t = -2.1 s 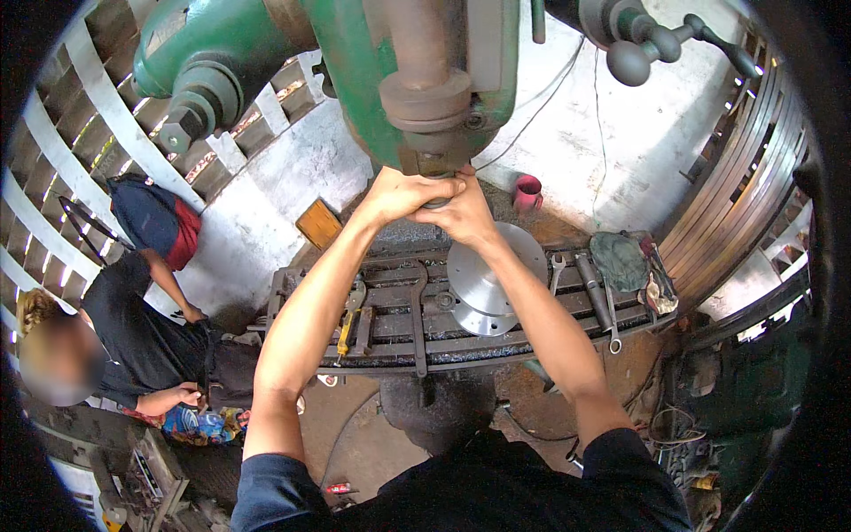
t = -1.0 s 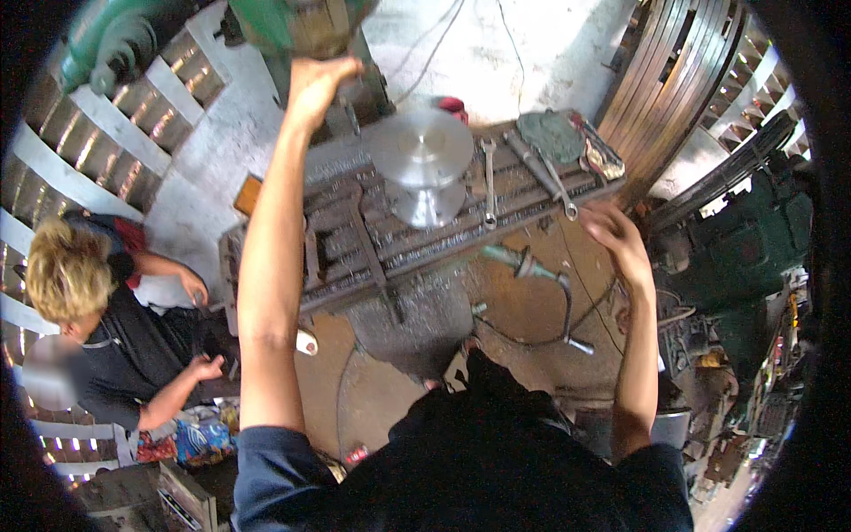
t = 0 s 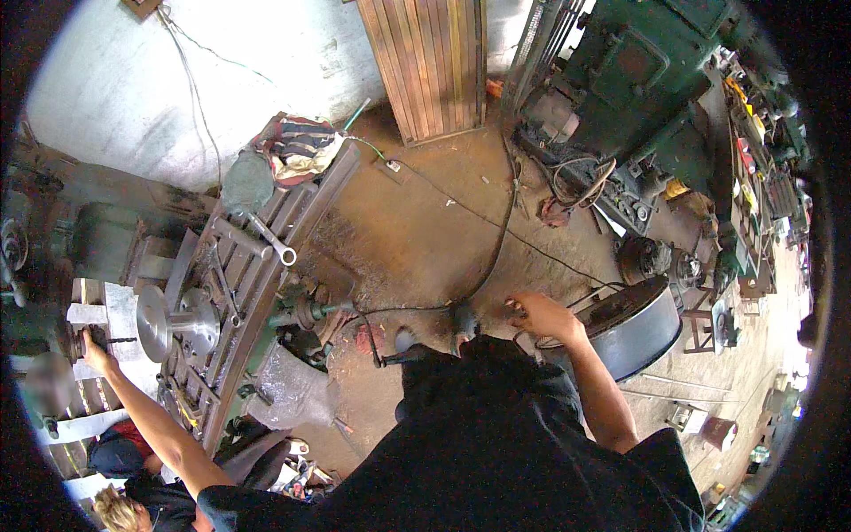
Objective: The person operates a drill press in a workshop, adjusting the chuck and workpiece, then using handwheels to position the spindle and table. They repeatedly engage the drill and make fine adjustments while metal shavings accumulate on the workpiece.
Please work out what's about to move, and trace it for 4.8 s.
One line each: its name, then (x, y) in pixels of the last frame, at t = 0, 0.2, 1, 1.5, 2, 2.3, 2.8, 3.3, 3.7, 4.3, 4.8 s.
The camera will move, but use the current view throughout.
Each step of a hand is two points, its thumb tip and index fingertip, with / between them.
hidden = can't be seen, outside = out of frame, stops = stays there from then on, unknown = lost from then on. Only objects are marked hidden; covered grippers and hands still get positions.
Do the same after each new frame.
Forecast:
green handwheel: hidden hidden hidden (242, 212) (242, 212) (258, 228) (269, 234) (249, 223) (269, 233) (251, 226) (277, 235)
drill chuck with bit: (93, 340) (93, 344) (109, 396) (104, 395) (114, 418) (111, 410) (109, 397) (109, 406) (107, 397) (105, 390) (102, 382)
left hand: (83, 327)/(89, 328) (83, 332)/(88, 333) (99, 390)/(97, 385) (100, 385)/(101, 389) (99, 413)/(101, 413) (98, 409)/(100, 409) (98, 396)/(102, 395) (100, 403)/(100, 401) (95, 396)/(98, 393) (94, 388)/(98, 388) (94, 377)/(97, 379)
right hand: (510, 323)/(508, 303) (525, 305)/(525, 284) (468, 169)/(461, 158) (299, 76)/(298, 81) (259, 205)/(271, 214) (243, 212)/(256, 219) (258, 225)/(262, 224) (293, 232)/(283, 237) (254, 218)/(266, 216) (282, 229)/(292, 227) (284, 221)/(285, 216)

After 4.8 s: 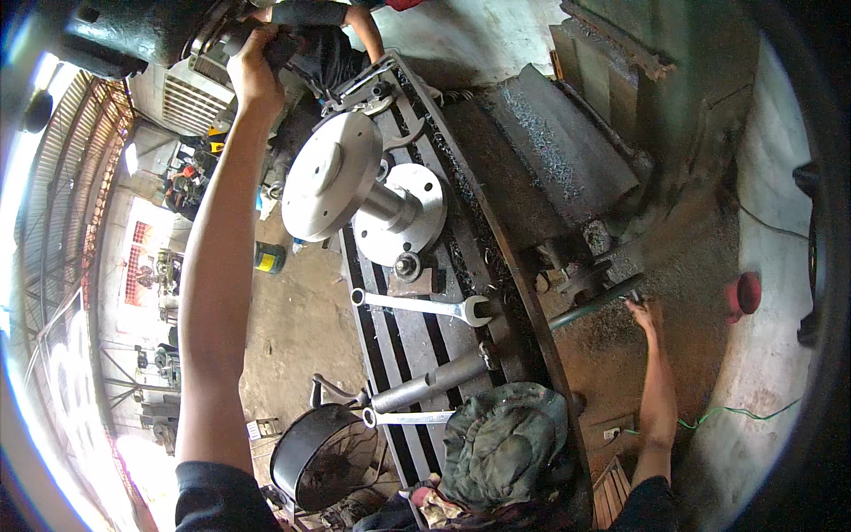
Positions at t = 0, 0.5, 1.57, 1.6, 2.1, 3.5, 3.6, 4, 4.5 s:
drill chuck with bit: (271, 45) (270, 47) (245, 51) (246, 50) (243, 50) stops
left hand: (269, 30)/(279, 28) (255, 31)/(268, 23) (227, 29)/(244, 23) (226, 29)/(244, 23) (226, 30)/(241, 24) (217, 30)/(238, 23) stops
right hand: (622, 305)/(631, 306) (589, 322)/(596, 323) (560, 343)/(561, 346) (552, 345)/(550, 348) (588, 331)/(596, 335) (552, 345)/(561, 347) (584, 330)/(591, 334) (560, 353)/(570, 346) (569, 343)/(577, 341)

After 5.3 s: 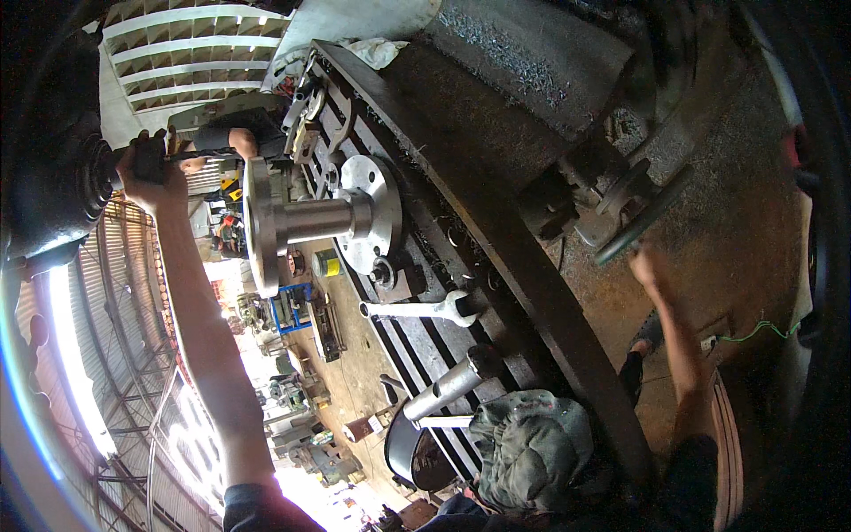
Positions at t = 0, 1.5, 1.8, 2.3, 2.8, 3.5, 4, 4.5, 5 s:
drill chuck with bit: (148, 160) (162, 147) (159, 139) (176, 119) (136, 176) stops
left hand: (127, 154)/(137, 136) (140, 145)/(150, 130) (151, 130)/(162, 118) (147, 124)/(168, 99) (323, 390)/(319, 376) (392, 403)/(388, 387) (367, 340)/(372, 326) (350, 307)/(356, 298) (335, 222)/(331, 206)
right hand: (638, 247)/(645, 246) (640, 266)/(656, 257) (641, 260)/(653, 245) (773, 398)/(775, 390) (468, 520)/(479, 511) (378, 452)/(381, 438) (343, 375)/(350, 366) (367, 384)/(378, 379) (364, 354)/(372, 347)

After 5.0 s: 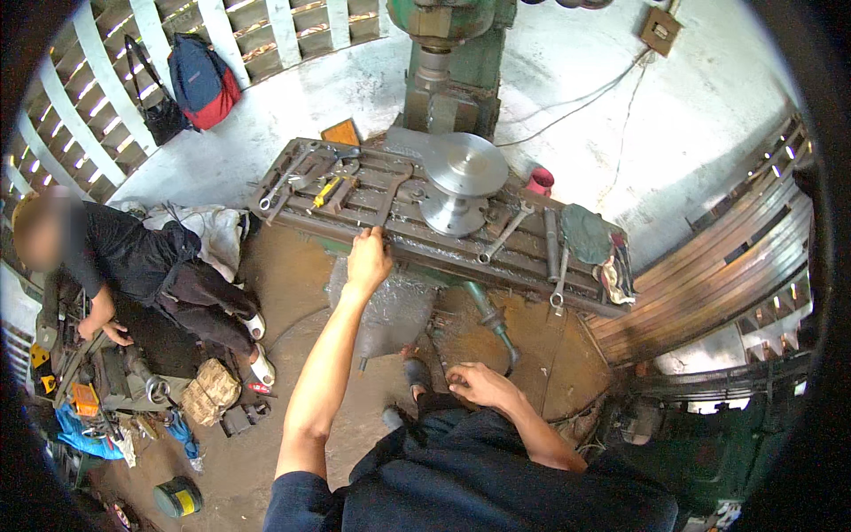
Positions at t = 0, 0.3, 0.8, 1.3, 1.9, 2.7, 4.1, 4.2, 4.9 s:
steel hook spanner: (390, 199) (390, 199) (374, 193) (419, 172) (444, 123) (462, 107) (422, 141) (414, 155) (421, 153)
left hand: (387, 250)/(381, 237) (387, 234)/(377, 216) (362, 207)/(366, 211) (390, 233)/(401, 216) (397, 107)/(394, 85) (457, 80)/(462, 73) (399, 138)/(413, 149) (398, 139)/(411, 153) (413, 117)/(420, 132)
right hand: (450, 388)/(449, 377) (440, 343)/(439, 331) (395, 340)/(401, 328) (404, 212)/(420, 206) (463, 146)/(474, 145) (460, 117)/(491, 128) (420, 155)/(436, 156) (402, 162)/(422, 158) (552, 279)/(566, 280)

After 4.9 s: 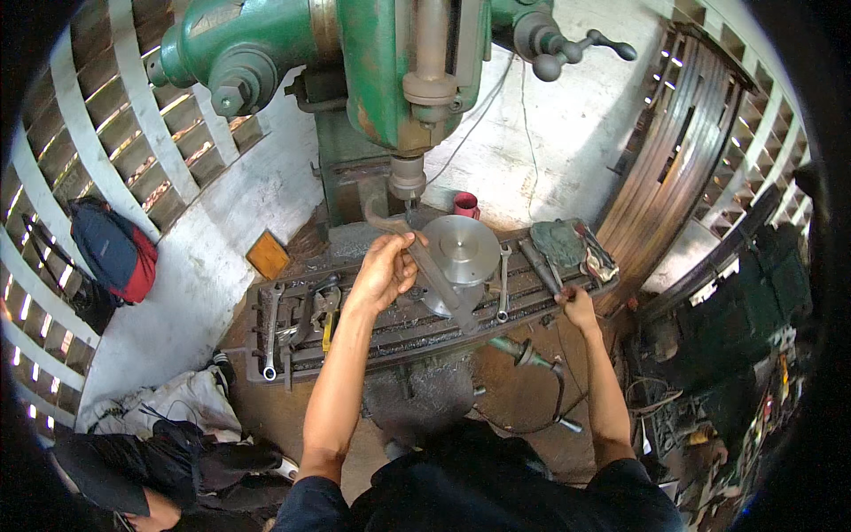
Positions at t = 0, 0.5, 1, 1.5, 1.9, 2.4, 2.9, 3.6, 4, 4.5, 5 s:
steel hook spanner: (425, 263) (390, 249) (440, 231) (460, 198) (459, 199) (455, 183) (459, 199) (458, 217) (459, 217) (459, 213) (441, 199)
thick cylindrical steel bar: (541, 267) (538, 269) (558, 285) (599, 319) (542, 259) (554, 246) (589, 253) (602, 351) (548, 348) (530, 331) (535, 253)
left hand: (409, 233)/(420, 244) (389, 208)/(398, 223) (434, 211)/(443, 223) (461, 189)/(473, 191) (471, 201)/(474, 198) (464, 182)/(462, 177) (452, 192)/(472, 192) (439, 205)/(468, 212) (444, 207)/(469, 210) (454, 207)/(474, 204) (422, 209)/(429, 198)
right hand: (555, 297)/(564, 289) (544, 293)/(554, 276) (571, 298)/(566, 304) (568, 342)/(574, 340) (527, 253)/(531, 258) (518, 216)/(523, 220) (553, 260)/(559, 262) (558, 347)/(569, 348) (511, 347)/(521, 337) (515, 298)/(526, 287) (510, 264)/(514, 259)

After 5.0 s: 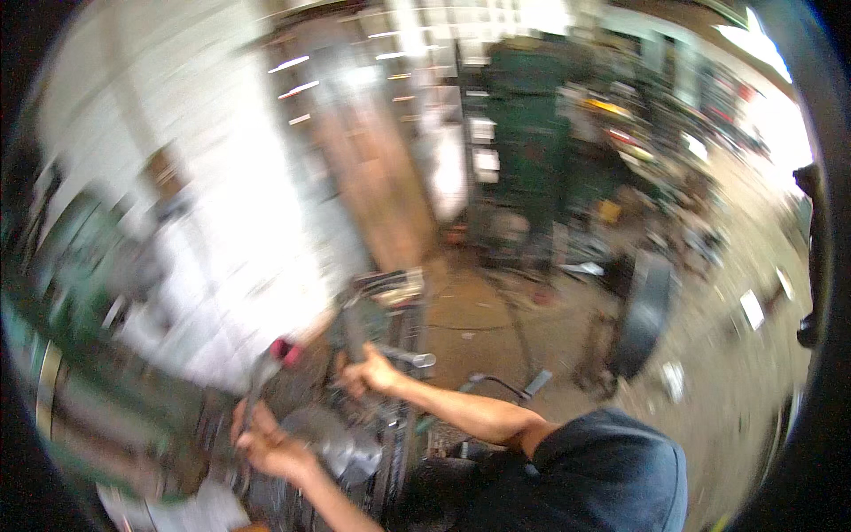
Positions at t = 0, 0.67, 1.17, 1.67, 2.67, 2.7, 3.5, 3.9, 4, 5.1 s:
steel hook spanner: (250, 406) hidden hidden (308, 510) (267, 466) (268, 465) (265, 419) (268, 416) (267, 415) (270, 430)
thick cylindrical steel bar: (354, 339) (538, 449) (545, 455) (511, 470) (474, 478) (475, 477) (456, 471) (439, 481) (432, 483) (462, 368)
left hand: (249, 431)/(244, 412) (246, 425)/(247, 408) (291, 482)/(300, 466) (286, 507)/(280, 488) (244, 464)/(245, 433) (245, 463)/(246, 433) (253, 422)/(248, 399) (262, 418)/(263, 404) (260, 419)/(260, 404) (258, 433)/(263, 416)
right hand: (348, 372)/(347, 363) (546, 468)/(554, 458) (559, 465)/(556, 454) (529, 481)/(527, 470) (478, 503)/(485, 495) (479, 502)/(486, 494) (444, 495)/(447, 488) (412, 474)/(418, 463) (401, 462)/(402, 449) (419, 405)/(426, 391)

